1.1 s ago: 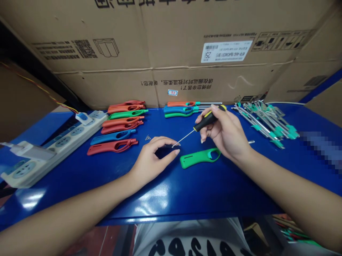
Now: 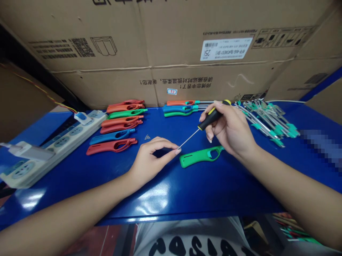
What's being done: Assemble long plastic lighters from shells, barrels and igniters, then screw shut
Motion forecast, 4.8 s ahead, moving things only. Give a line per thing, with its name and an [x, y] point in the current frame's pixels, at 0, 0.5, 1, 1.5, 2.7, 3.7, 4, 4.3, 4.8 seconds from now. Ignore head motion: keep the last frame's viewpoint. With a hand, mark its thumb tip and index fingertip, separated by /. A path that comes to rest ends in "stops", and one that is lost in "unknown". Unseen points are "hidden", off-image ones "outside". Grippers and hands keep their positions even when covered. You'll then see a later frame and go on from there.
black and yellow screwdriver: [208, 121] [209, 121] [208, 122] [204, 119] [196, 131] [198, 137] [191, 136] [192, 133] [188, 138]
green long lighter: [201, 156] [201, 156] [201, 156] [201, 156] [196, 158] [194, 159] [198, 158] stops
small screw: [178, 148] [179, 149] [179, 150] [182, 157] hidden hidden hidden hidden hidden
left hand: [179, 151]/[180, 150] [180, 152]/[181, 152] [181, 152]/[182, 153] [184, 160]/[185, 160] [187, 168]/[193, 157] [186, 168]/[189, 160] [188, 170]/[192, 162] stops
right hand: [214, 98]/[210, 114] [213, 99]/[209, 115] [213, 99]/[209, 117] [200, 132]/[198, 94] [190, 145]/[186, 114] [185, 148]/[182, 121] [190, 140]/[180, 117] [197, 134]/[181, 115] [190, 141]/[175, 123]

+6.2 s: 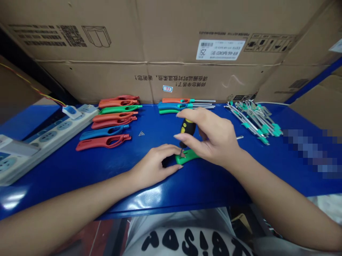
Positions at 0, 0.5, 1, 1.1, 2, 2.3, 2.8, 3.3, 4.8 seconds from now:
black and yellow screwdriver: [186, 132] [187, 142] [187, 133] [183, 133] [192, 140] [185, 135] [184, 136] [185, 138] [187, 141]
right hand: [178, 134]/[175, 117] [178, 146]/[170, 132] [184, 132]/[174, 124] [188, 129]/[168, 119] [176, 144]/[178, 132] [183, 133]/[172, 123] [180, 135]/[170, 127] [183, 137]/[171, 128] [173, 149]/[174, 141]

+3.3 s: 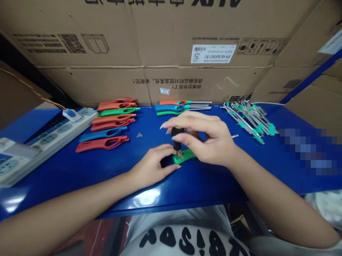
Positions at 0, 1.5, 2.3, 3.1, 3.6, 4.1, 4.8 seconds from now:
black and yellow screwdriver: [177, 137] [178, 140] [175, 139] [197, 121] [236, 103] [223, 115] [223, 112]
green long lighter: [187, 155] [182, 157] [182, 158] [189, 153] [177, 122] [175, 116] [174, 116]
orange lighter shell cover half: [113, 119] [113, 119] [113, 119] [113, 119] [113, 119] [113, 119] [118, 109]
left hand: [181, 165]/[183, 158] [180, 165]/[183, 158] [179, 165]/[182, 160] [176, 162]/[182, 152] [162, 127]/[165, 121] [163, 121]/[163, 116] [128, 116]/[123, 113]
right hand: [175, 136]/[164, 128] [165, 148]/[167, 140] [171, 137]/[159, 133] [181, 118]/[188, 117] [232, 101]/[230, 102] [219, 116]/[217, 116] [222, 114]/[219, 108]

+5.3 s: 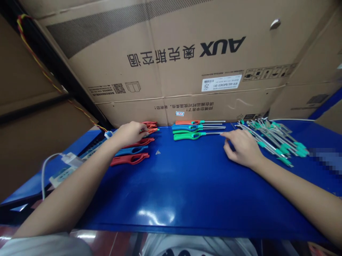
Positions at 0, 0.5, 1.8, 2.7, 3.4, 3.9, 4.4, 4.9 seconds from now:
orange lighter shell cover half: [151, 131] [198, 163] [191, 159] [194, 158] stops
orange lighter shell base half: hidden hidden [191, 162] [198, 175] [199, 175] [198, 172] [194, 172] [190, 171]
metal barrel with wired igniter: hidden hidden hidden hidden [267, 137] [260, 125] [220, 135] [205, 152]
left hand: [148, 133]/[146, 135] [195, 166]/[194, 168] [179, 168]/[184, 156] [182, 162]/[185, 158] [186, 181]/[192, 173] [184, 178]/[188, 173] [183, 177]/[183, 171] [180, 169]/[180, 155]
right hand: [226, 141]/[220, 136] [203, 170]/[199, 165] [208, 163]/[208, 162] [212, 156]/[210, 155] [261, 140]/[265, 140] [258, 127]/[263, 129] [227, 140]/[228, 141] [210, 156]/[213, 156]

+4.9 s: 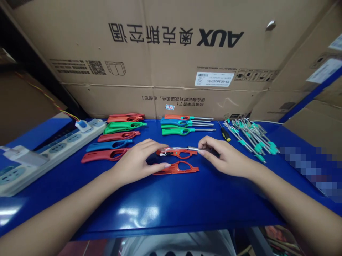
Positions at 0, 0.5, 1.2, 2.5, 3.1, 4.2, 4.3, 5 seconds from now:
metal barrel with wired igniter: [194, 149] [196, 160] [199, 167] [189, 171] [190, 170] [197, 170] [197, 169] [199, 168]
left hand: [168, 166]/[169, 151] [170, 163]/[176, 152] [172, 164]/[175, 163] [173, 167]/[178, 164] stops
right hand: [200, 153]/[202, 153] [199, 164]/[199, 162] [205, 170]/[205, 172] [190, 173]/[189, 172] [190, 171]/[189, 171] [205, 171]/[203, 173] stops

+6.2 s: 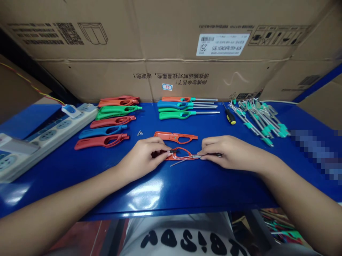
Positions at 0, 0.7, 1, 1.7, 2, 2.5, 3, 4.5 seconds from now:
left hand: [170, 153]/[174, 152] [171, 162]/[172, 155] [169, 163]/[171, 155] [176, 165]/[182, 153] [177, 165]/[185, 156] [174, 166]/[183, 155] [170, 165]/[178, 157] [168, 163]/[180, 161]
right hand: [204, 157]/[200, 161] [203, 152]/[202, 155] [202, 156]/[201, 155] [187, 154]/[187, 157] [188, 154]/[186, 159] [196, 160]/[193, 160] [195, 159]/[194, 160] [195, 158]/[191, 160]

